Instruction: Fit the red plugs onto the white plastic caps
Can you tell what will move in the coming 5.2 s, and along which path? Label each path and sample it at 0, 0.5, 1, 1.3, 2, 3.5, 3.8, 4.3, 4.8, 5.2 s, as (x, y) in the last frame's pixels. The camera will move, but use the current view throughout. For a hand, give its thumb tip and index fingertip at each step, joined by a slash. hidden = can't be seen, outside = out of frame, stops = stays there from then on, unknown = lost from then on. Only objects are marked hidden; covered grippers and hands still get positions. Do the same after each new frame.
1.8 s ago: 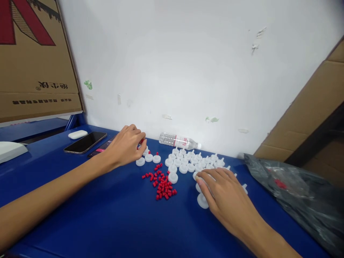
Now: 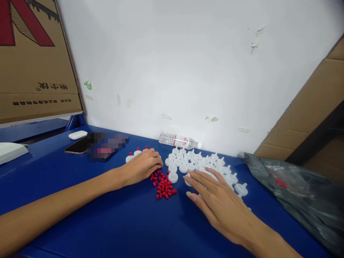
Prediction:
white plastic spout cap: (189, 180) (192, 186) (188, 189) (187, 189) (186, 193) (142, 163) hidden hidden hidden hidden
white plastic spout cap: hidden hidden hidden hidden hidden hidden (198, 187) (199, 189) (197, 189) (192, 182)
left hand: (161, 165)/(161, 169) (167, 169)/(175, 170) (173, 187)/(186, 185) (174, 190)/(185, 188) (177, 192)/(173, 204) (147, 166)/(146, 167) (145, 178)/(144, 175) (144, 173)/(142, 177) (145, 174)/(143, 178) (150, 171)/(148, 175)
right hand: (191, 195)/(183, 180) (194, 192)/(185, 183) (193, 197)/(186, 187) (193, 198)/(188, 195) (197, 201)/(191, 208) (193, 183)/(188, 178) (193, 185)/(191, 184) (193, 188)/(191, 188) (193, 188)/(192, 186) (193, 186)/(186, 173)

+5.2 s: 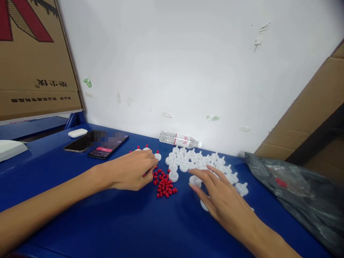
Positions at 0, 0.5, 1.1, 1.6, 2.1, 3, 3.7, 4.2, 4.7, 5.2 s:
white plastic spout cap: (195, 182) (194, 183) (193, 187) (190, 193) (189, 201) (186, 200) hidden hidden hidden hidden
white plastic spout cap: hidden hidden hidden hidden hidden hidden hidden (203, 173) (198, 181) (196, 180)
left hand: (152, 170)/(149, 175) (153, 179)/(152, 181) (160, 191)/(161, 194) (180, 202)/(181, 197) (181, 201)/(177, 197) (180, 193)/(180, 196) unknown
right hand: (196, 186)/(188, 173) (195, 189)/(187, 172) (194, 192)/(186, 178) (191, 201)/(183, 186) (190, 208)/(184, 194) (188, 207)/(180, 193) (201, 178)/(198, 168) (203, 177)/(200, 168) (198, 187)/(191, 172) (201, 191)/(187, 180)

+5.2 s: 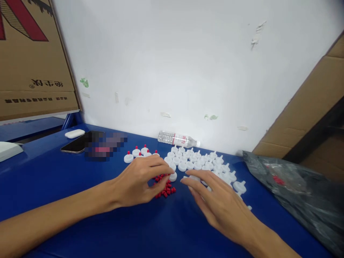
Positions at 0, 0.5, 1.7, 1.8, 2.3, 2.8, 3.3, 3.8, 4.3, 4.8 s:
white plastic spout cap: (192, 180) (191, 186) (188, 200) (187, 199) (145, 179) (118, 166) (119, 165) stops
white plastic spout cap: (173, 176) (173, 176) (173, 176) (173, 176) (173, 176) (173, 176) (173, 176) (171, 175) (181, 178) (192, 181)
small red plug: hidden hidden (177, 196) hidden hidden hidden hidden hidden (123, 158) (123, 158)
left hand: (168, 177)/(176, 176) (173, 186)/(184, 185) (173, 194)/(174, 204) (173, 192)/(175, 203) (147, 144)/(142, 153) (129, 154)/(118, 159) (144, 174)/(144, 172) (145, 169)/(144, 171) (162, 171)/(164, 175) (170, 180)/(181, 177)
right hand: (198, 190)/(183, 180) (194, 194)/(187, 181) (202, 208)/(187, 211) (200, 206)/(186, 207) (204, 196)/(195, 185) (198, 197)/(184, 188) (179, 206)/(169, 177) (178, 204)/(169, 175) (185, 196)/(177, 177) (196, 189)/(187, 184)

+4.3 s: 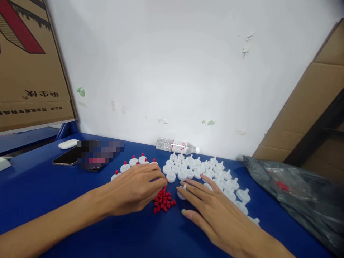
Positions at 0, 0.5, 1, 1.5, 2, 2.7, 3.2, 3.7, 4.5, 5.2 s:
white plastic spout cap: (182, 192) (193, 196) (189, 204) (188, 208) (137, 146) (129, 154) (123, 160) stops
white plastic spout cap: hidden hidden hidden hidden hidden hidden (205, 177) (199, 190) (189, 203) (188, 207)
small red plug: hidden hidden (178, 198) (179, 203) hidden hidden (123, 154) stops
small red plug: hidden hidden hidden hidden hidden hidden hidden (149, 170) (160, 184) (176, 203)
left hand: (161, 185)/(163, 189) (170, 195)/(181, 192) (175, 200)/(183, 197) (177, 206)/(180, 210) (136, 143)/(131, 149) (137, 149)/(137, 154) (149, 169)/(151, 174) (148, 169)/(147, 175) (177, 204)/(177, 204) (175, 202)/(179, 202)
right hand: (186, 213)/(177, 190) (198, 205)/(188, 200) (195, 215)/(192, 214) (191, 216)/(189, 220) (203, 187)/(200, 182) (206, 188)/(202, 178) (206, 185)/(201, 175) (198, 195)/(192, 187) (193, 209)/(183, 196) (193, 216)/(185, 204)

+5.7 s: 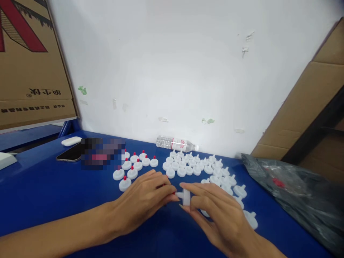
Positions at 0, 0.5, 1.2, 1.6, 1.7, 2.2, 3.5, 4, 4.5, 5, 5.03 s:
white plastic spout cap: (186, 197) (186, 206) (172, 174) (146, 167) (146, 168) hidden (144, 168) stops
white plastic spout cap: hidden hidden hidden hidden hidden (214, 178) (189, 198) (186, 201) (184, 201) hidden hidden
small red plug: hidden hidden hidden hidden hidden (151, 172) (175, 194) (176, 196) (177, 195) hidden hidden
left hand: (177, 197)/(177, 194) (175, 203)/(171, 212) (160, 172)/(169, 173) (140, 162)/(147, 167) (139, 164)/(146, 169) (147, 168)/(150, 172) (175, 196)/(180, 195) (174, 196)/(178, 197) (173, 196)/(179, 199) (148, 170)/(145, 174) (146, 171)/(143, 175)
right hand: (192, 205)/(189, 207) (192, 216)/(191, 224) (192, 198)/(189, 189) (203, 177)/(205, 177) (203, 180)/(203, 180) (201, 182)/(199, 183) (189, 207)/(188, 201) (189, 210)/(189, 213) (184, 212)/(187, 214) (197, 188)/(202, 202) (197, 188)/(205, 204)

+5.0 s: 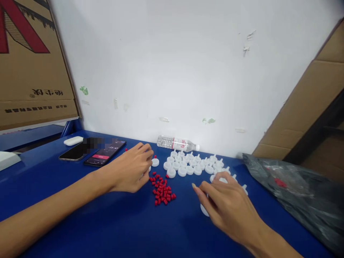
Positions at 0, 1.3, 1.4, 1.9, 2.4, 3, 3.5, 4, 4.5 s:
white plastic spout cap: (223, 181) (195, 190) (195, 190) (191, 195) (190, 197) (191, 201) (188, 206) (188, 201) hidden
small red plug: hidden hidden (155, 174) hidden hidden (180, 195) (178, 204) hidden hidden
left hand: (148, 170)/(145, 174) (149, 178)/(147, 179) (150, 176)/(148, 177) (169, 190)/(179, 190) (176, 196)/(185, 195) (176, 196)/(183, 193) (173, 202)/(179, 206) (175, 192)/(184, 194) (155, 172)/(157, 177)
right hand: (199, 187)/(206, 203) (198, 195)/(188, 182) (197, 195)/(188, 183) (189, 203)/(185, 190) (188, 204)/(184, 191) (190, 206)/(187, 194) (190, 211)/(188, 209) (187, 209)/(187, 195) (199, 196)/(193, 181)

